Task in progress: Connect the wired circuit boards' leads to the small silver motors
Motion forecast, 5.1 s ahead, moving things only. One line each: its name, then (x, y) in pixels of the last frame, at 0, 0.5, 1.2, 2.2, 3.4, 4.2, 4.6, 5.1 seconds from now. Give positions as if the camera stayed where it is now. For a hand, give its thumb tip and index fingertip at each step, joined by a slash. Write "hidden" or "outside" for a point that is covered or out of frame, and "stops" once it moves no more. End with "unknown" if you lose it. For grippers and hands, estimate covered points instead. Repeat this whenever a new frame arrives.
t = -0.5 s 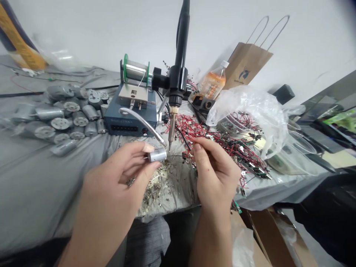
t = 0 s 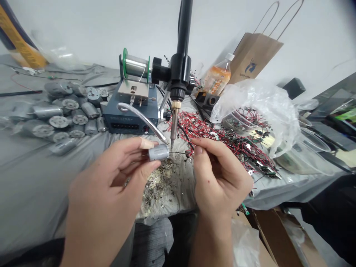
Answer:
left hand: (153, 158)/(153, 144) (155, 160)/(155, 147) (152, 159)/(156, 146) (151, 160)/(156, 149) (152, 163)/(156, 150) (153, 164)/(156, 153) stops
right hand: (200, 149)/(191, 143) (202, 151)/(193, 148) (195, 155)/(187, 155) (192, 155)/(184, 154) (194, 154)/(185, 152) (192, 151)/(184, 151) (201, 149)/(193, 147) (199, 150)/(192, 148)

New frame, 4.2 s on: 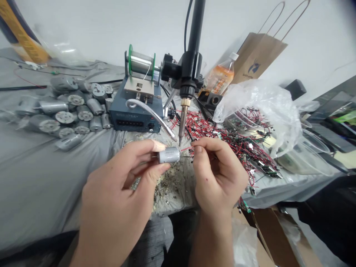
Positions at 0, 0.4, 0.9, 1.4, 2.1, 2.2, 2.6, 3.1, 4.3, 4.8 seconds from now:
small silver motor: (169, 156) (168, 155) (171, 152) (170, 152) (169, 153) (170, 153) (169, 152) (170, 152) (169, 154) (148, 170)
small circuit board with red and black leads: (192, 154) (195, 155) (196, 152) (195, 152) (194, 153) (194, 153) (194, 152) (195, 153) (196, 153) (189, 176)
left hand: (161, 161)/(164, 150) (160, 161)/(163, 151) (163, 160)/(165, 151) (165, 159)/(165, 149) (164, 160)/(165, 151) (164, 160)/(165, 151) (164, 158)/(164, 149) (161, 160)/(162, 149) (167, 161)/(163, 151) (148, 180)/(141, 172)
right hand: (199, 148)/(191, 149) (207, 147)/(200, 145) (206, 148)/(200, 145) (203, 148)/(197, 146) (200, 147)/(195, 141) (202, 147)/(196, 141) (204, 147)/(197, 143) (206, 148)/(197, 145) (203, 148)/(195, 146) (237, 158)/(229, 156)

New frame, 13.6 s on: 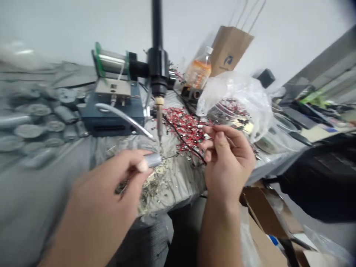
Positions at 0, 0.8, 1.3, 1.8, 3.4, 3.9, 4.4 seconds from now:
small silver motor: (152, 160) (158, 161) (159, 160) (153, 157) (151, 150) (155, 152) (154, 153)
small circuit board with red and black leads: (177, 154) (180, 154) (181, 150) (176, 152) (172, 145) (173, 147) (173, 148)
left hand: (142, 168)/(149, 163) (146, 169)/(158, 163) (148, 167)/(158, 164) (142, 166)/(147, 165) (140, 165)/(144, 152) (139, 164)/(147, 157) (140, 162)/(150, 158)
right hand: (217, 132)/(216, 129) (200, 141)/(192, 134) (199, 140)/(191, 132) (192, 141)/(183, 139) (185, 144)/(175, 141) (182, 146)/(174, 141) (182, 146)/(175, 142)

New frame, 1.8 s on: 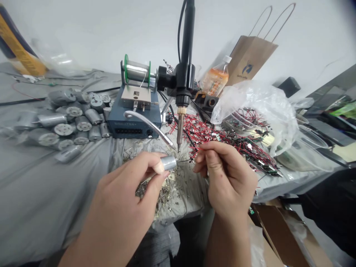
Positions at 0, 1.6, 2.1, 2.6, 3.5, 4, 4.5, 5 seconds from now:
small silver motor: (168, 163) (168, 156) (171, 159) (171, 159) (173, 161) (174, 161) (175, 162) (177, 164)
left hand: (157, 172)/(163, 171) (156, 171)/(162, 159) (155, 169)/(164, 163) (157, 167)/(167, 164) (158, 170)/(168, 162) (159, 170)/(168, 165) (160, 172)/(170, 167) (163, 172)/(172, 173)
right hand: (209, 151)/(199, 148) (201, 153)/(193, 150) (198, 154)/(191, 150) (198, 155)/(192, 151) (198, 156)/(190, 152) (198, 156)/(190, 153) (196, 156)/(189, 152) (194, 155)/(187, 152)

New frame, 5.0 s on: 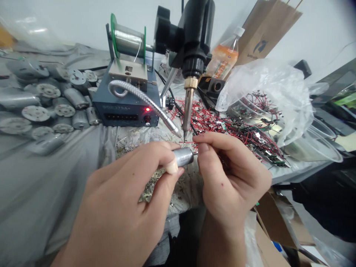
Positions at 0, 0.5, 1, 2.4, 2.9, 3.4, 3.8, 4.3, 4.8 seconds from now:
small silver motor: (182, 156) (183, 158) (187, 165) (173, 154) (180, 155) (179, 158) stops
small circuit board with red and black leads: (195, 149) (192, 145) (186, 143) (199, 148) (200, 149) (199, 150) (199, 150) (199, 149) (196, 150)
left hand: (165, 166)/(176, 167) (166, 166)/(176, 169) (172, 171)/(177, 186) (155, 169)/(166, 158) (164, 166)/(172, 158) (165, 169)/(170, 158) (166, 166)/(173, 157) (164, 166)/(175, 160) (167, 168)/(174, 165)
right hand: (203, 146)/(195, 141) (199, 146)/(191, 141) (196, 147)/(188, 143) (213, 149)/(206, 149) (211, 149)/(204, 147) (211, 149)/(202, 147) (211, 149)/(203, 146) (211, 150)/(202, 146) (209, 149)/(200, 146)

